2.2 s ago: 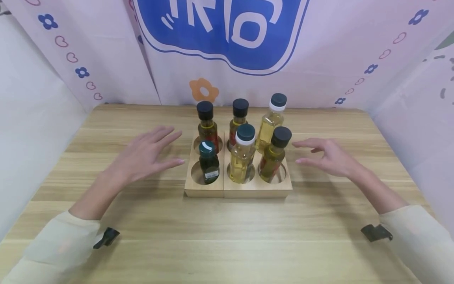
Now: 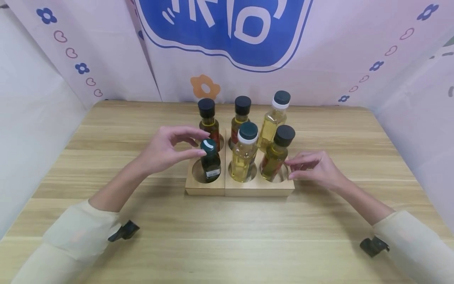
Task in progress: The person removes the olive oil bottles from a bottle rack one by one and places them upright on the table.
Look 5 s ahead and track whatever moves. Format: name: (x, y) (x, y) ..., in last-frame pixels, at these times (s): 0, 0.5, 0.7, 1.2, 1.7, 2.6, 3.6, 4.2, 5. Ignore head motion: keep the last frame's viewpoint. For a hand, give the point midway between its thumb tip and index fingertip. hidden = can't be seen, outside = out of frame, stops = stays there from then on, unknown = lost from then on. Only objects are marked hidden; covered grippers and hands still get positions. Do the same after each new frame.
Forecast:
small dark green olive oil bottle: (211, 161) (211, 161) (211, 161) (211, 161) (211, 162) (207, 155) (201, 150) (195, 143) (182, 134)
left hand: (199, 146) (204, 149) (205, 149) (205, 149) (206, 148) (199, 138) (192, 131) (185, 122) (173, 110)

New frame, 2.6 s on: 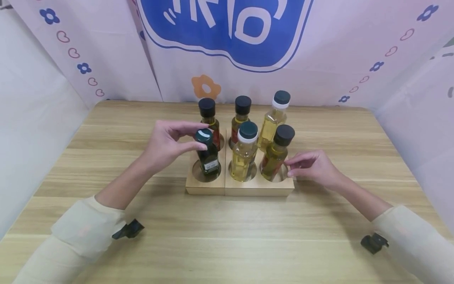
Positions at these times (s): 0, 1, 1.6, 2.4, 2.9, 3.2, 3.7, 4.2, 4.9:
small dark green olive oil bottle: (207, 154) (202, 149) (196, 143) (184, 133) (171, 123) (167, 119) (164, 114) (163, 110) (158, 108)
left hand: (200, 137) (193, 130) (186, 121) (174, 110) (162, 101) (156, 97) (154, 92) (152, 88) (145, 85)

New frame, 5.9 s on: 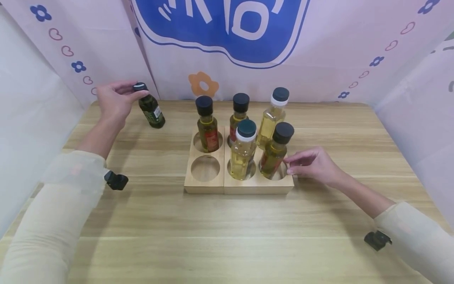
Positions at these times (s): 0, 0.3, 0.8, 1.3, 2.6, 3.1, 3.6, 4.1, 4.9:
left hand: (139, 85) (140, 86) (139, 84) (158, 81) (202, 103) (206, 107) (204, 107) (203, 106) (200, 102)

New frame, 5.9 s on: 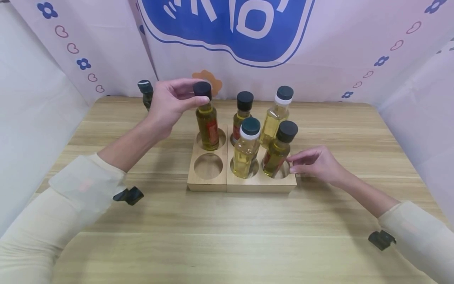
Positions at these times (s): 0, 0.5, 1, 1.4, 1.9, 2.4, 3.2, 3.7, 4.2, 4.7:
olive oil bottle with black cap and red label: (206, 118) (204, 115) (201, 109) (201, 106) (195, 103) (187, 104) (177, 101) stops
left hand: (201, 92) (197, 86) (194, 79) (193, 75) (187, 71) (179, 73) (167, 70) (171, 74) stops

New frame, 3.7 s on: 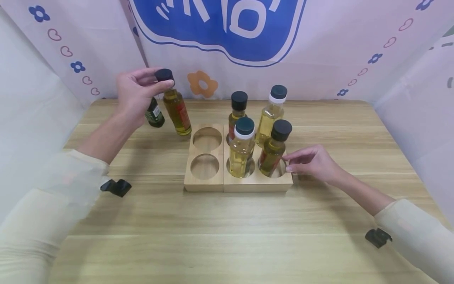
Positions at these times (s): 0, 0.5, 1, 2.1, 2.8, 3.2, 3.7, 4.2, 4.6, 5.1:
left hand: (165, 75) (167, 77) (166, 74) (165, 73) (166, 72) (168, 71) (168, 73) (166, 72) (159, 68) (155, 68)

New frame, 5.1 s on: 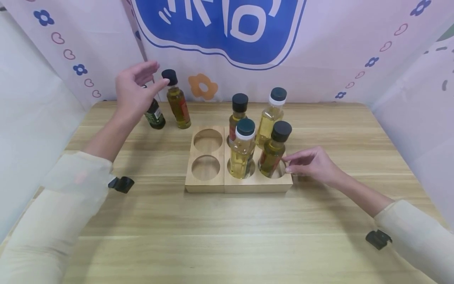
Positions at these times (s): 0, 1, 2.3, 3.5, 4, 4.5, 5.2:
left hand: (157, 71) (190, 105) (233, 132) (243, 131) stops

